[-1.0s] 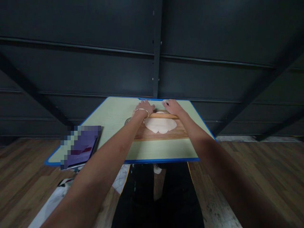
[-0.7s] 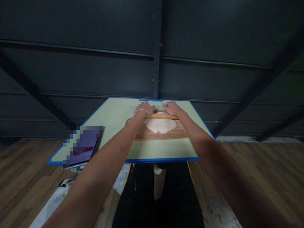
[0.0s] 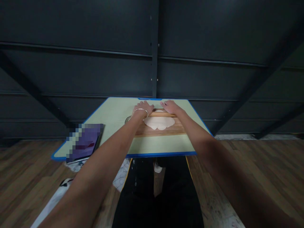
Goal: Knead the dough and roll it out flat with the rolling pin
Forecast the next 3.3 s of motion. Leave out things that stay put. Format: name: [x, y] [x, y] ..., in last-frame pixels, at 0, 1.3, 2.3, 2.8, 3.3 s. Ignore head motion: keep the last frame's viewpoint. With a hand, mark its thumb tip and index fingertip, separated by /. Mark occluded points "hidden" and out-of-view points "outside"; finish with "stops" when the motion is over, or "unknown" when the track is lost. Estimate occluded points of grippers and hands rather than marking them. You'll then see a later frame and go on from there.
left hand: [152, 106]/[146, 105] [154, 107]/[148, 108] [153, 108]/[149, 109] [153, 109]/[149, 110] [153, 112]/[150, 112]
right hand: [159, 103]/[163, 107] [159, 106]/[163, 108] [160, 107]/[163, 104] [159, 109]/[163, 107] [160, 111]/[163, 110]

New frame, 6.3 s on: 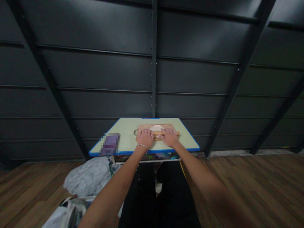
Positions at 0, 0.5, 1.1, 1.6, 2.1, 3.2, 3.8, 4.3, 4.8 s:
left hand: [153, 133]/[150, 131] [153, 136]/[150, 130] [151, 138]/[150, 132] [149, 139]/[149, 134] [151, 137]/[149, 133] [152, 133]/[150, 133] [153, 134]/[150, 134] [151, 130]/[148, 131] [151, 130]/[148, 130]
right hand: [158, 135]/[161, 129] [159, 138]/[161, 130] [159, 140]/[162, 131] [160, 141]/[162, 132] [161, 139]/[163, 131] [160, 137]/[164, 129] [159, 136]/[163, 129] [164, 129]/[163, 130] [169, 129]/[169, 130]

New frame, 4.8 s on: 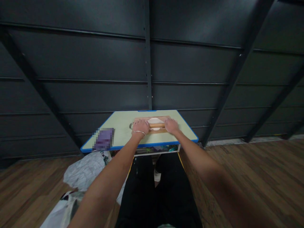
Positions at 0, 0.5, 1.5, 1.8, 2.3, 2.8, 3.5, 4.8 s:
left hand: [147, 123]/[144, 124] [147, 121]/[144, 125] [147, 120]/[144, 123] [147, 119]/[143, 123] [146, 118]/[143, 122] [147, 118]/[143, 122] [147, 118]/[143, 120] [138, 119]/[130, 121]

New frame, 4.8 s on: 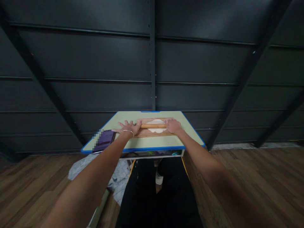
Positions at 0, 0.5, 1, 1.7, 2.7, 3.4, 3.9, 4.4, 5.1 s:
left hand: [140, 121]/[132, 122] [140, 121]/[137, 120] [145, 123]/[142, 122] [151, 121]/[147, 122] [152, 121]/[148, 125] [151, 121]/[147, 125] [151, 119]/[147, 123] stops
right hand: [166, 122]/[166, 123] [166, 121]/[166, 122] [166, 121]/[166, 123] [166, 121]/[167, 124] [166, 120]/[169, 122] [168, 120]/[170, 123] [167, 119]/[169, 122] [167, 117]/[170, 121] [166, 115]/[169, 119]

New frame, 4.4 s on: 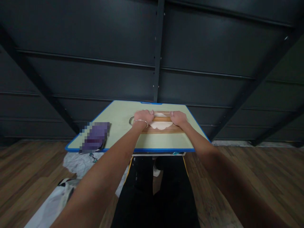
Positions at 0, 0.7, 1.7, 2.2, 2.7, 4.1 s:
left hand: [152, 111]/[147, 116] [151, 112]/[147, 114] [149, 106]/[148, 108] [150, 105]/[149, 106] unknown
right hand: [170, 112]/[173, 116] [169, 109]/[172, 113] [168, 105]/[170, 108] [167, 105]/[168, 106] [164, 105]/[166, 108] [165, 105]/[166, 108]

